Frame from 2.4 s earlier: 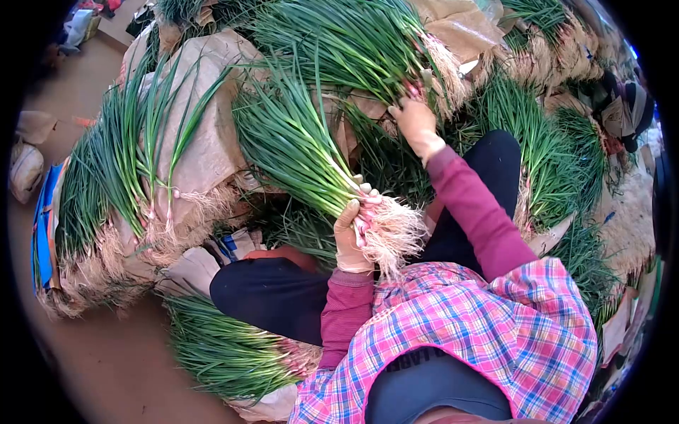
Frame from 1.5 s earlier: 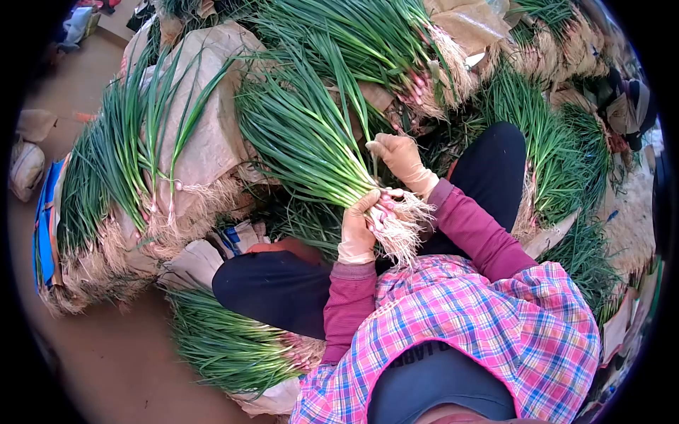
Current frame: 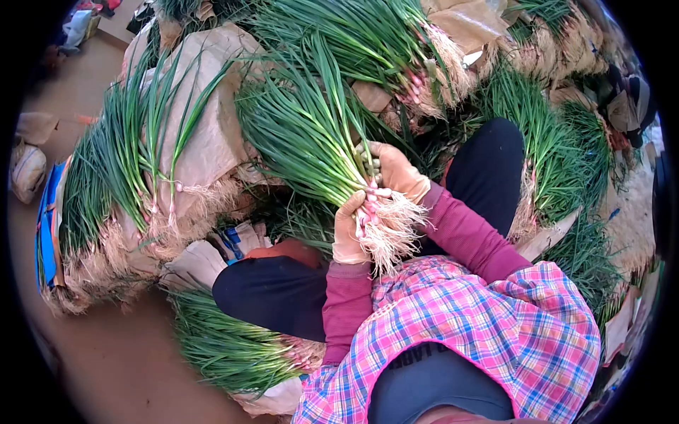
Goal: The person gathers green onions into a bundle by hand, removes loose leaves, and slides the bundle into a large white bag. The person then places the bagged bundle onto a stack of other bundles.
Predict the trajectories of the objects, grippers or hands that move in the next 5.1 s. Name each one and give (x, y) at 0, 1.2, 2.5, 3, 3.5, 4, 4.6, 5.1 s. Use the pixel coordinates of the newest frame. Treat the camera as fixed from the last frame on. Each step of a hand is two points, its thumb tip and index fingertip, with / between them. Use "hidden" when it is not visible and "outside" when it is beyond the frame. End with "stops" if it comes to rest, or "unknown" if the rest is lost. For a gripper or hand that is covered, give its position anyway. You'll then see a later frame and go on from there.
single green onion: hidden hidden hidden (372, 63) outside stops
left hand: (355, 196)/(374, 181) (340, 198)/(363, 173) (359, 190)/(366, 178) (353, 205)/(358, 186) (355, 185)/(360, 171) (378, 186)/(383, 173) (353, 192)/(363, 165) (361, 191)/(371, 174)
right hand: (364, 138)/(360, 147) (394, 85)/(407, 82) (373, 153)/(365, 156) (409, 119)/(395, 114) (417, 74)/(422, 72) (379, 129)/(372, 131) (411, 109)/(420, 105) (371, 151)/(368, 152)

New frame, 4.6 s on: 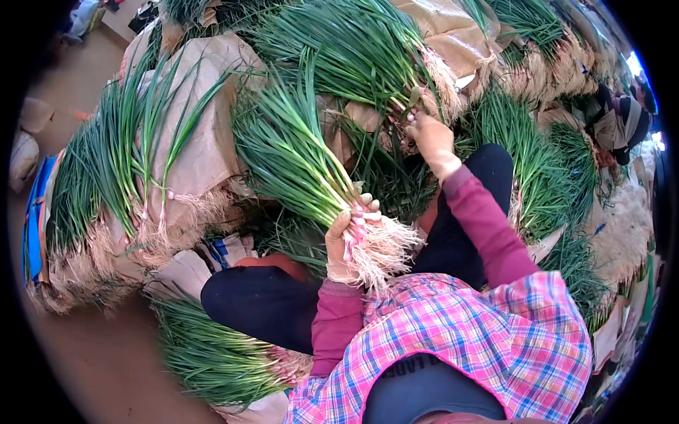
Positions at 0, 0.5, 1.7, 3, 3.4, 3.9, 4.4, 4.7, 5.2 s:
bundle of green onions: (316, 180) (323, 186) (308, 186) (318, 184) (323, 182) (315, 185) (317, 188) (315, 188) (309, 192)
left hand: (346, 210)/(356, 184) (353, 209)/(363, 193) (343, 210)/(343, 183) (350, 209)/(351, 182) (355, 204)/(361, 187) (354, 208)/(360, 193) (360, 208)/(368, 199) (361, 206)/(370, 205) (346, 212)/(355, 196)
right hand: (404, 130)/(412, 127) (364, 170)/(361, 171) (383, 152)/(390, 153) (383, 188)/(382, 184) (381, 164)/(381, 166) (356, 147)/(355, 150) (357, 159)/(361, 146) (353, 159)/(354, 145) (396, 138)/(393, 145)

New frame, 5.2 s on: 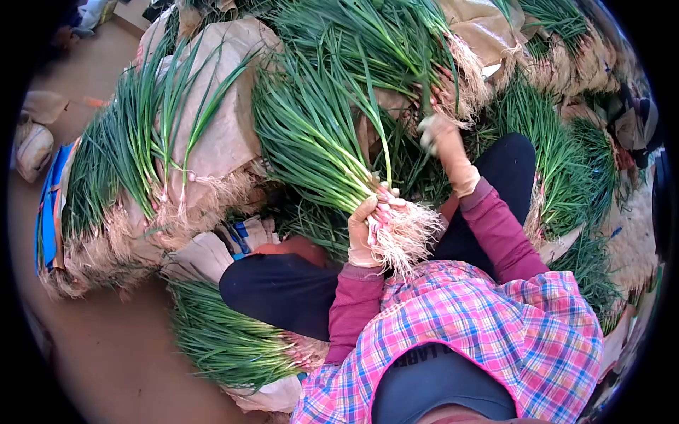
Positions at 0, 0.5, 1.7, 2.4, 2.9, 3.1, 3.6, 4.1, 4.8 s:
bundle of green onions: (334, 175) (326, 173) (345, 168) (338, 160) (346, 163) (342, 164) stops
left hand: (372, 197)/(381, 180) (349, 205)/(358, 176) (381, 198)/(393, 176) (368, 191)/(377, 170) (386, 192)/(396, 181) (380, 195)/(391, 184) (378, 196)/(392, 179) (369, 197)/(383, 176) (360, 198)/(375, 172)
right hand: (423, 124)/(419, 131) (449, 150)/(442, 157) (389, 160)/(384, 156) (418, 87)/(427, 85) (388, 153)/(390, 156) (395, 158)/(395, 157) (396, 123)/(396, 124) (393, 118)/(397, 114) (433, 74)/(439, 68)

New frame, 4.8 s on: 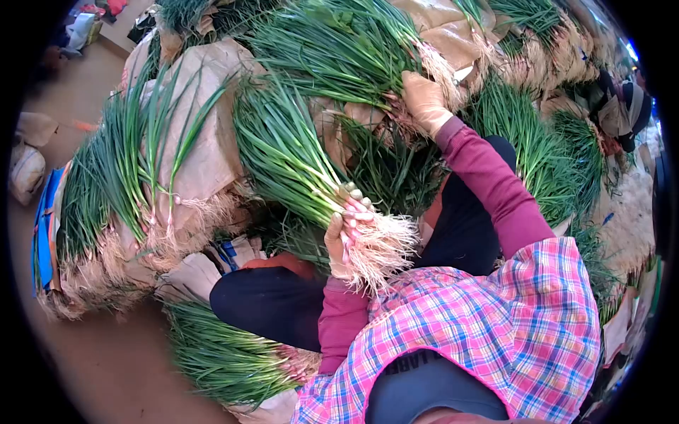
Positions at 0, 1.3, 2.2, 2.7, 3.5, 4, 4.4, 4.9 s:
bundle of green onions: (314, 183) (293, 191) (304, 190) (297, 193) (310, 188) (309, 189) (310, 191) (301, 193)
single green onion: hidden hidden (397, 63) (535, 161) hidden hidden hidden hidden
single green onion: hidden hidden hidden hidden (343, 141) (330, 155) (335, 158) hidden
broad-leaved weed sprig: (342, 18) (321, 151) (322, 163) (322, 163) hidden hidden hidden hidden
left hand: (334, 212)/(349, 186) (305, 228)/(327, 182) (329, 216)/(338, 190) (313, 228)/(316, 194) (341, 214)/(353, 194) (341, 214)/(344, 190) (339, 219)/(352, 197) (325, 217)/(339, 194)
right hand: (404, 83)/(408, 77) (389, 185)/(389, 175) (405, 94)/(408, 93) (537, 186)/(538, 173) (365, 167)/(364, 170) (351, 162)/(354, 169) (376, 147)/(378, 147) (363, 132)/(359, 141)

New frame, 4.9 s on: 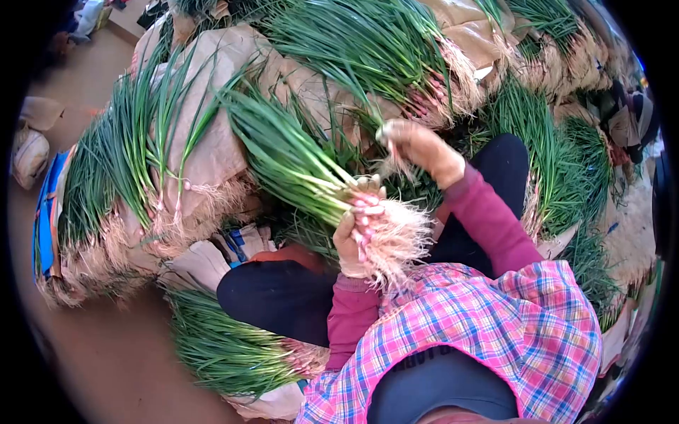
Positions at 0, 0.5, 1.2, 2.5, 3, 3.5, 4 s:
bundle of green onions: (321, 182) (337, 177) (339, 176) (342, 180) (337, 179) (342, 175) (345, 179)
left hand: (346, 209)/(360, 185) (368, 202)/(381, 185) (375, 202)/(387, 188) (378, 201)/(386, 185) (374, 207)/(387, 195) (374, 207)/(388, 188) (374, 204)/(387, 181)
right hand: (387, 124)/(381, 133) (384, 154)/(385, 159) (391, 148)/(385, 147) (367, 161)/(361, 159) (378, 156)/(377, 159) (399, 146)/(403, 136) (398, 162)/(400, 162)

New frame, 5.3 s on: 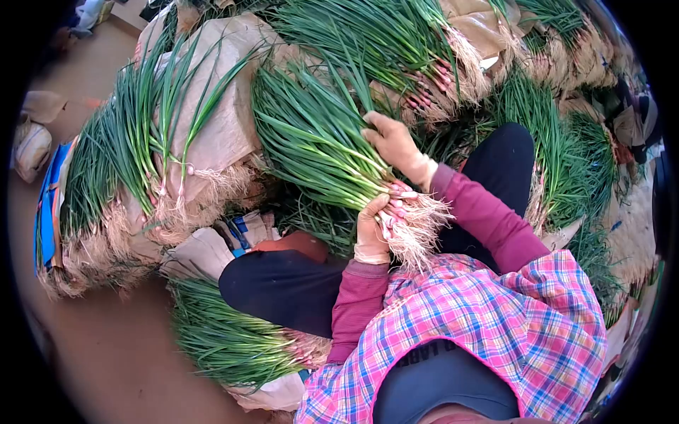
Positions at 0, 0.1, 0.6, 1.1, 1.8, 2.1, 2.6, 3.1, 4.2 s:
left hand: (385, 196)/(398, 180) (382, 195)/(396, 176) (369, 199)/(374, 167) (391, 190)/(399, 172) (374, 197)/(388, 172) (358, 215)/(374, 191) (353, 213)/(374, 169) (359, 199)/(368, 162) (340, 214)/(362, 174)
right hand: (363, 127)/(363, 115) (381, 123)/(379, 127) (417, 101)/(423, 98) (389, 159)/(389, 162) (391, 129)/(387, 129) (372, 150)/(370, 152) (392, 180)/(388, 165) (411, 229)/(411, 228) (383, 179)/(383, 178)

